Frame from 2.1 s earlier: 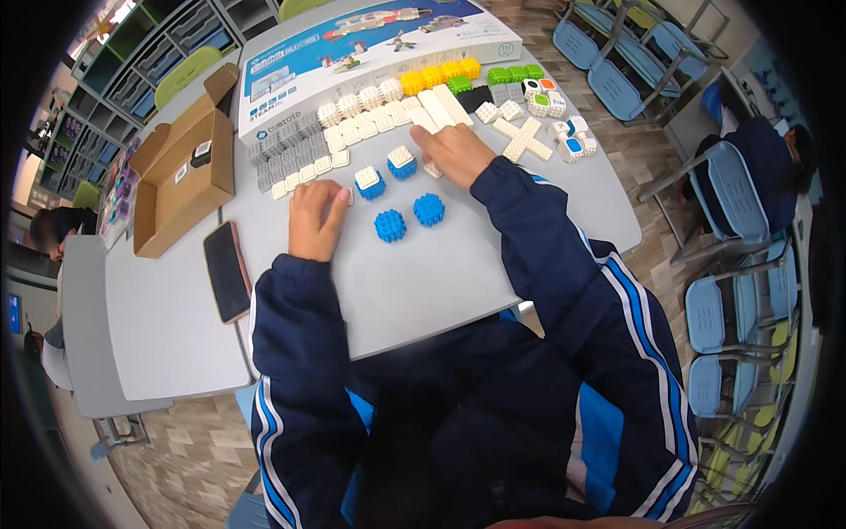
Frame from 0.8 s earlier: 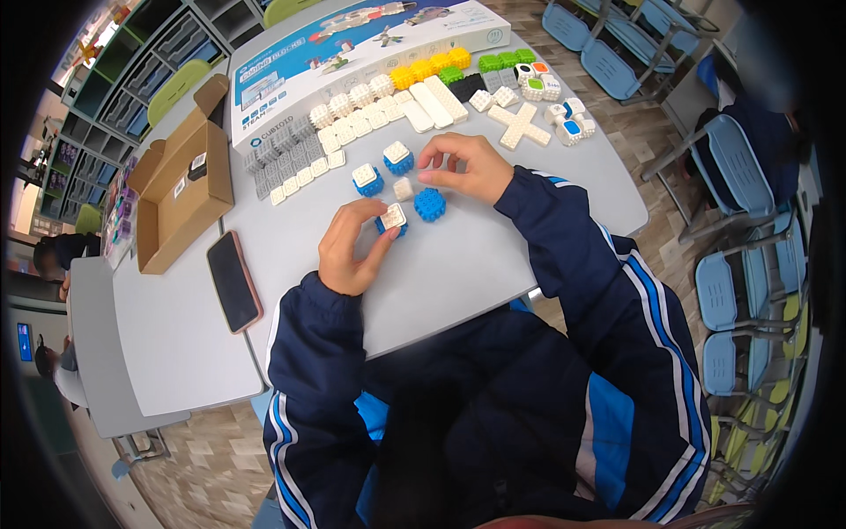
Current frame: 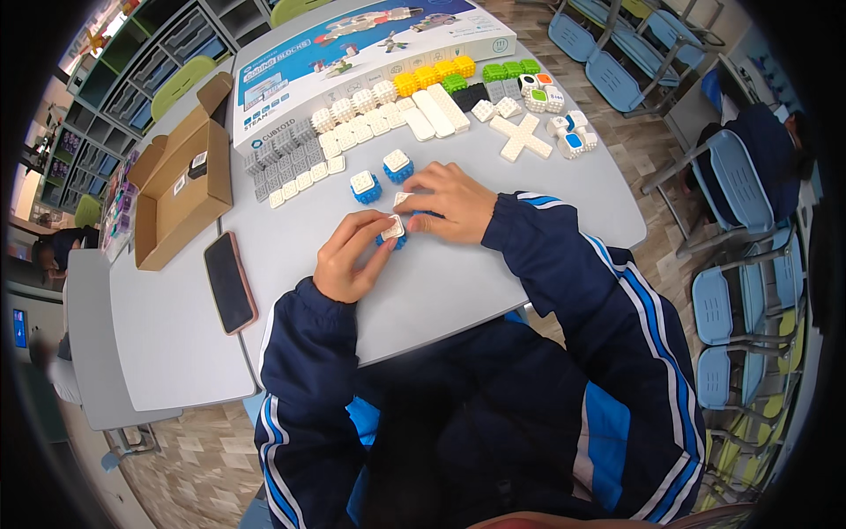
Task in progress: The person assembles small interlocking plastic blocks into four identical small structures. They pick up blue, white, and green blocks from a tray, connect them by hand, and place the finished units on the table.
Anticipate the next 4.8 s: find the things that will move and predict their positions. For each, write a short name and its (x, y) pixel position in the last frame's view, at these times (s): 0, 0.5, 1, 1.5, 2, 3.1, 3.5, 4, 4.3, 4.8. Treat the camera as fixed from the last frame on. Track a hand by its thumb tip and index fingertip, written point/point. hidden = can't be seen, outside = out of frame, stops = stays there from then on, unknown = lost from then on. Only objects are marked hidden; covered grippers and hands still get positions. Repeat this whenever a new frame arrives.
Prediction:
blue studded cube: (428, 215) (428, 215) (428, 215) (428, 215) (428, 215) (418, 231) (421, 232) (425, 218) (425, 214) (425, 209)
white square connector plate: (403, 200) (427, 175) (447, 178) (424, 201) (429, 209) (414, 212) (415, 207) (417, 200) (419, 196) (420, 193)
right hand: (407, 231)/(400, 212) (426, 186)/(434, 187) (445, 190)/(438, 179) (429, 219)/(417, 193) (438, 227)/(423, 204) (440, 248)/(411, 215) (426, 255)/(404, 220) (433, 244)/(395, 202) (428, 239)/(409, 193) (423, 231)/(419, 194)

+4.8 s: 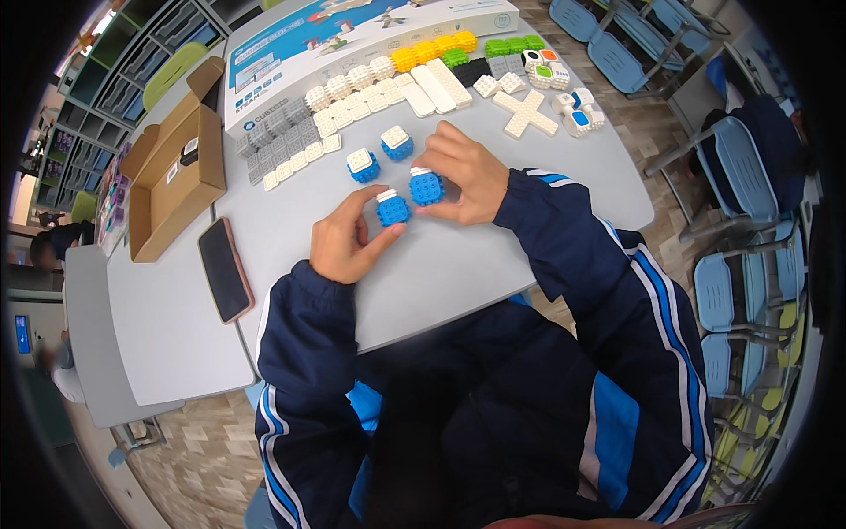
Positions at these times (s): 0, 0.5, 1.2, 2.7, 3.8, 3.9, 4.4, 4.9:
left hand: (401, 231)/(382, 191) (397, 235)/(374, 203) (388, 225)/(379, 191) (384, 223)/(373, 204) (367, 182)/(357, 155) (367, 181)/(356, 155) (366, 182)/(352, 155) (365, 187)/(354, 157)
right hand: (424, 211)/(419, 172) (425, 207)/(408, 169) (424, 207)/(405, 172) (431, 204)/(414, 171) (407, 164)/(387, 135) (409, 165)/(390, 136) (407, 170)/(395, 138) (411, 171)/(394, 141)

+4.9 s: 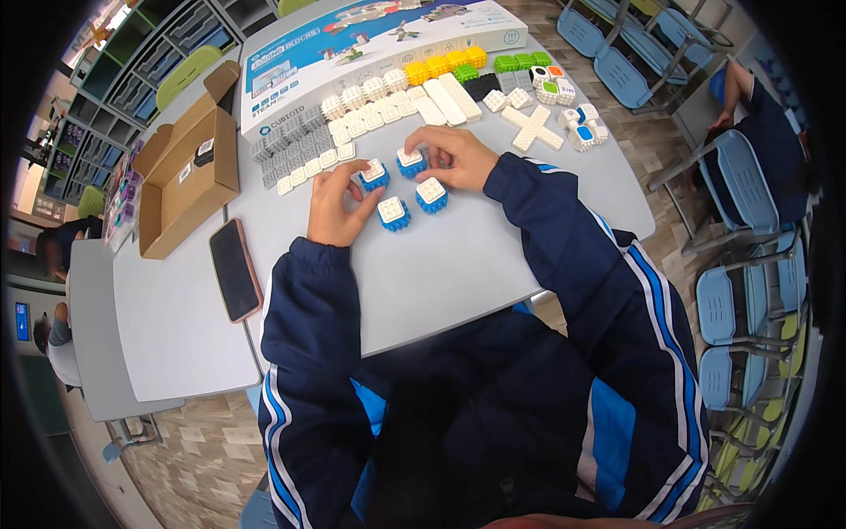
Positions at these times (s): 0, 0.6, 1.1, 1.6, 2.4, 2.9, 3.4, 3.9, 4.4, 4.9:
left hand: (376, 195)/(367, 166) (378, 195)/(367, 166) (382, 197)/(372, 167) (381, 198)/(371, 165) (386, 198)/(372, 158) (386, 200)/(371, 156) (384, 201)/(372, 157) (385, 201)/(374, 157) (388, 204)/(377, 160) (388, 213)/(380, 168)

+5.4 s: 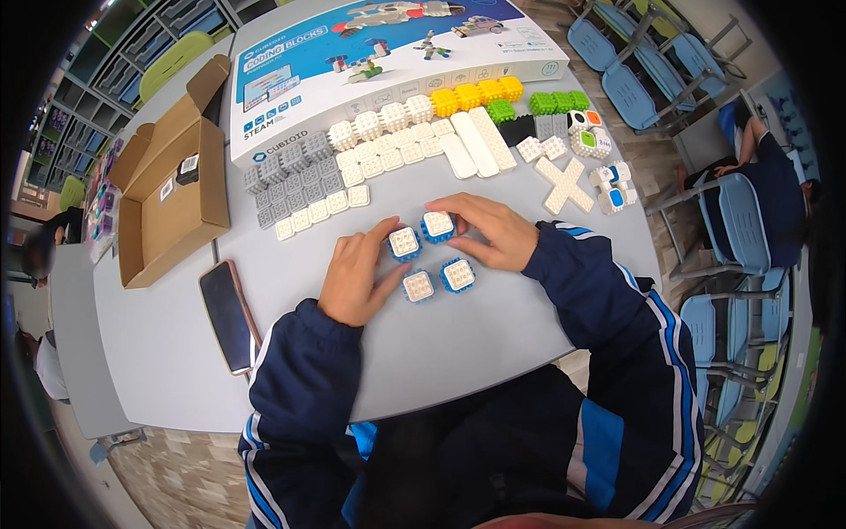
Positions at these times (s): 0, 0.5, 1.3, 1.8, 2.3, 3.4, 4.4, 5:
green studded cube: (560, 102) (560, 102) (560, 102) (560, 102) (560, 102) (563, 98) (560, 89) (573, 73)
green studded cube: (579, 101) (579, 101) (579, 101) (579, 101) (579, 101) hidden hidden (593, 77)
right hand: (457, 247)/(430, 208) (458, 250)/(429, 206) (455, 250)/(429, 205) (455, 251)/(430, 210) (454, 249)/(429, 209) (559, 97)/(550, 86) (563, 88)/(550, 74) (579, 83)/(563, 58)

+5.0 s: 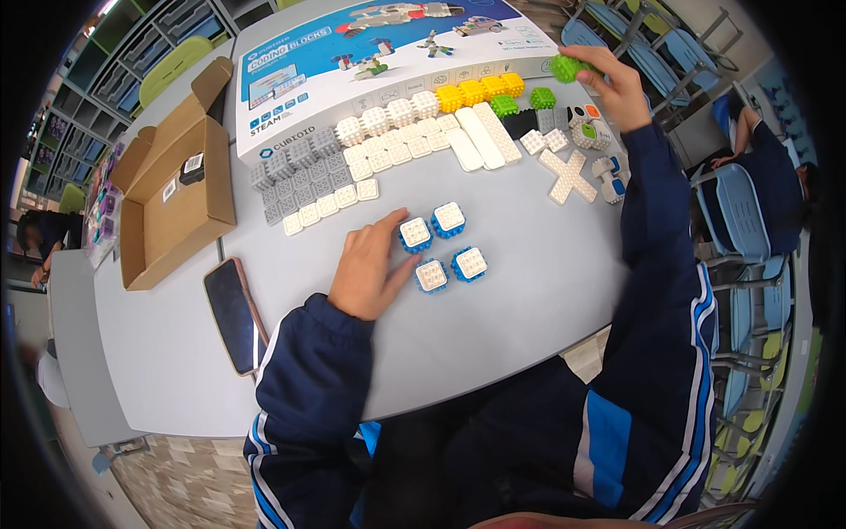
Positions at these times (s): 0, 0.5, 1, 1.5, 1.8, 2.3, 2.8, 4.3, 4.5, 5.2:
blue cube with white top plate: (415, 235) (411, 239) (410, 243) (411, 245) (413, 247) (397, 233) (381, 220) (388, 224) (393, 226) (395, 228)
green studded cube: (566, 67) (417, 218) (405, 223) (406, 228) (405, 229) (394, 225) (360, 190) (370, 196) (379, 198) (379, 202)
green studded cube: (586, 69) (559, 111) (514, 177) (450, 266) (450, 266) (450, 266) (450, 266) (441, 209) (446, 208) (455, 184)
left hand: (409, 261)/(403, 214) (409, 259)/(399, 213) (411, 260)/(399, 230) (411, 258)/(401, 219) (410, 259)/(401, 220) (406, 258)/(397, 221) (385, 237)/(376, 211) (392, 245)/(378, 211) (396, 248)/(382, 212) (394, 253)/(382, 217)
right hand: (573, 76)/(556, 53) (445, 215)/(411, 192) (422, 232)/(403, 204) (421, 236)/(404, 208) (429, 236)/(405, 206) (421, 243)/(408, 225) (457, 245)/(425, 209) (441, 232)/(442, 193) (445, 230)/(444, 189) (455, 191)/(444, 162)

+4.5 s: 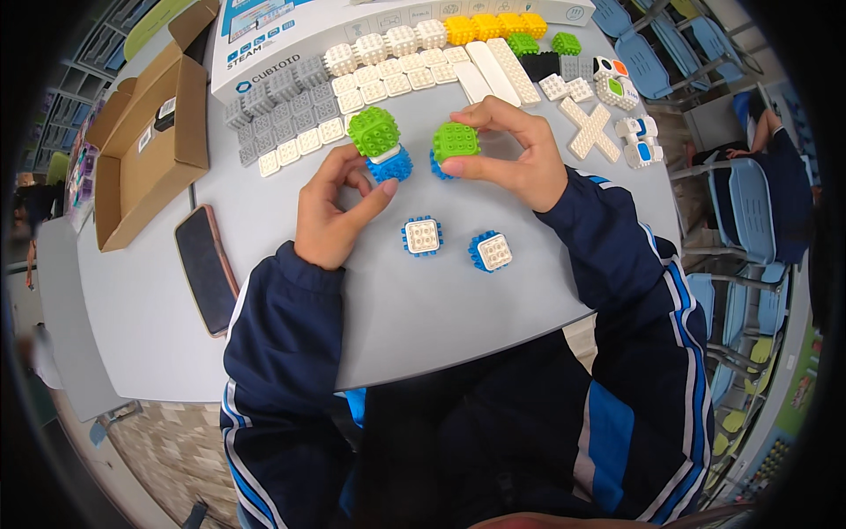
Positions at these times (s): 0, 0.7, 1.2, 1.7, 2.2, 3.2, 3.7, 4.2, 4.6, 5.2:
blue cube with white top plate: (389, 164) (387, 169) (388, 169) (389, 173) (391, 176) (394, 178) (392, 175) (372, 163) (417, 199) (411, 202)
blue cube with white top plate: (440, 167) (456, 156) (526, 146) (523, 163) (522, 152) (493, 184) (484, 176) (450, 154) (448, 164) (448, 164)
green studded cube: (374, 131) (372, 137) (374, 138) (376, 139) (384, 142) (387, 144) (384, 141) (343, 130) (412, 152) (402, 156)
green studded cube: (456, 144) (470, 116) (514, 101) (503, 133) (499, 128) (490, 136) (476, 128) (430, 124) hidden hidden
left hand: (392, 191)/(378, 149) (389, 196)/(378, 155) (388, 195)/(379, 158) (389, 196)/(380, 162) (391, 200)/(383, 160) (392, 203)/(380, 158) (391, 200)/(379, 158) (364, 187)/(355, 146) (405, 219)/(398, 168) (419, 228)/(391, 131)
right hand: (451, 173)/(453, 126) (466, 128)/(455, 95) (527, 76)/(477, 74) (501, 101)/(481, 124) (495, 100)/(464, 117) (469, 191)/(464, 123) (454, 198)/(450, 116) (429, 203)/(421, 101) (417, 219)/(408, 111) (423, 221)/(401, 133)

